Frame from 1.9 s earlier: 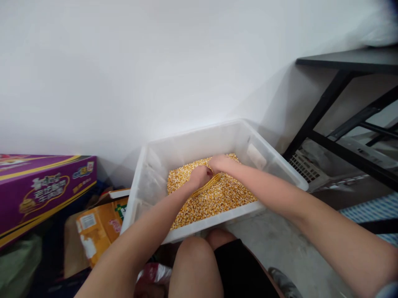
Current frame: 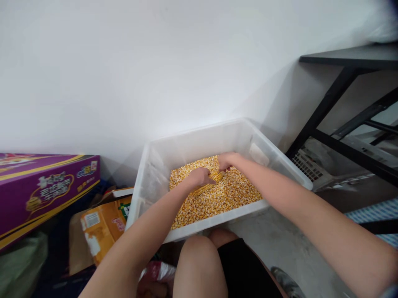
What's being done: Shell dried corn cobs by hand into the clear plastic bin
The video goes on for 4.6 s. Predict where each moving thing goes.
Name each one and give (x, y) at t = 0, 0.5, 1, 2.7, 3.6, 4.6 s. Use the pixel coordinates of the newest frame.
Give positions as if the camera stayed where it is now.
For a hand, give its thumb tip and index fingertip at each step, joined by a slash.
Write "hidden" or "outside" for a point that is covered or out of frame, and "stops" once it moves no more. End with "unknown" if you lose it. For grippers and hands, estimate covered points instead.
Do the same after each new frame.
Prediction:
small red-handled metal tool: (225, 170) (224, 170) (225, 169) (233, 169) (227, 170) hidden
left hand: (216, 183)/(209, 178) (217, 184)/(209, 178) (217, 183)/(209, 178) (216, 175)/(216, 177) (219, 181)/(212, 174) (217, 181)/(212, 177)
right hand: (221, 174)/(226, 172) (222, 172)/(225, 172) (221, 173)/(225, 172) (227, 174)/(232, 176) (225, 172)/(227, 172) (219, 175)/(217, 170)

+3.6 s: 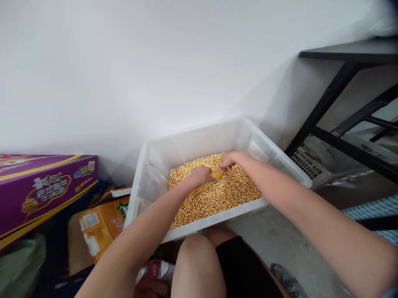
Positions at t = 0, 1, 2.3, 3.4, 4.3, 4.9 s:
dried yellow corn cob: (208, 180) (207, 182) (206, 181) (201, 185) stops
left hand: (218, 180)/(211, 173) (216, 180)/(211, 175) (212, 171)/(205, 172) (207, 192)/(206, 179) stops
right hand: (224, 171)/(226, 171) (218, 174)/(216, 169) (225, 172)/(227, 172) (217, 181)/(223, 177) (214, 179)/(212, 176) (221, 177)/(224, 179)

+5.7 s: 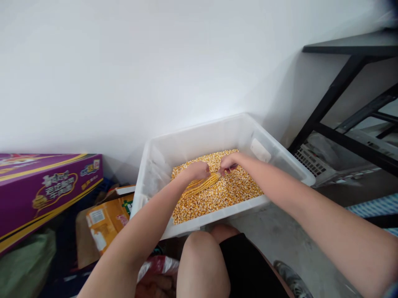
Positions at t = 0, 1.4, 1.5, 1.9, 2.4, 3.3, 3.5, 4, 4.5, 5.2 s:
dried yellow corn cob: (203, 184) (202, 183) (202, 183) (201, 184) (196, 189) stops
small red-handled metal tool: (226, 170) (222, 172) (221, 173) (217, 176) (213, 180) (220, 176) (220, 178) stops
left hand: (210, 175)/(208, 174) (211, 185)/(209, 177) (210, 185)/(209, 176) (209, 185)/(210, 177) (205, 194)/(207, 183) (207, 189)/(209, 180) (208, 193)/(209, 181) (208, 195)/(210, 184) (209, 195)/(208, 185) (209, 194)/(206, 187)

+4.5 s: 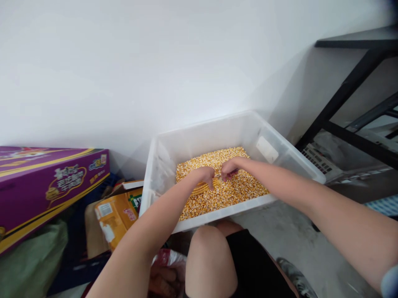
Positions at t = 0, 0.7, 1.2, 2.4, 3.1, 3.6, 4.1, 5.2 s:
dried yellow corn cob: (200, 187) (202, 187) (202, 183) (205, 184) (205, 183) (211, 158) (212, 140) (211, 144)
small red-handled metal tool: (227, 175) (225, 176) (220, 171) (231, 164) (233, 160) (241, 162) hidden hidden
left hand: (214, 192)/(213, 181) (215, 190)/(211, 183) (212, 184)/(210, 179) (211, 177)/(216, 177) (207, 190)/(204, 181) (219, 157)/(213, 154) (219, 156)/(210, 143) (221, 159)/(209, 148)
right hand: (225, 183)/(229, 181) (225, 181)/(226, 181) (218, 174)/(220, 175) (226, 169)/(231, 168) (228, 162)/(230, 164) (215, 130)/(214, 137) (223, 113)/(219, 122) (215, 127)/(210, 140)

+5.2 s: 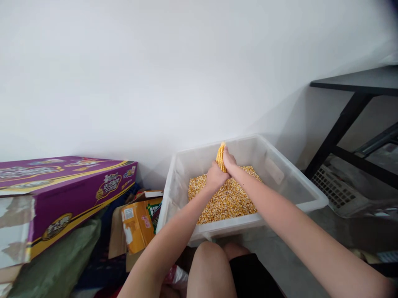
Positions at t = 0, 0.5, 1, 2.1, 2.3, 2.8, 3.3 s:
dried yellow corn cob: (221, 161) (219, 159) (212, 160) (202, 158) (200, 158) (199, 155) (198, 151)
left hand: (230, 175)/(220, 165) (230, 176)/(223, 165) (215, 155)/(214, 158) (202, 152)/(204, 155) (200, 152)/(203, 155) (196, 150)/(199, 154) (196, 148)/(199, 152)
right hand: (226, 147)/(221, 158) (221, 145)/(219, 155) (215, 147)/(211, 156) (209, 151)/(205, 164) (202, 157)/(202, 165) (207, 159)/(201, 149) (205, 159)/(201, 146)

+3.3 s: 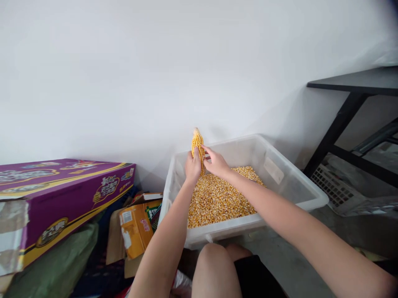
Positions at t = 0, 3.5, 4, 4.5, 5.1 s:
dried yellow corn cob: (198, 152) (192, 159) (204, 161) (217, 162) (220, 157)
left hand: (196, 149)/(199, 154) (184, 153)/(194, 156) unknown
right hand: (205, 160)/(201, 147) (200, 171)/(198, 166) (201, 165)/(198, 174) (219, 142)/(215, 150) (222, 147)/(222, 151)

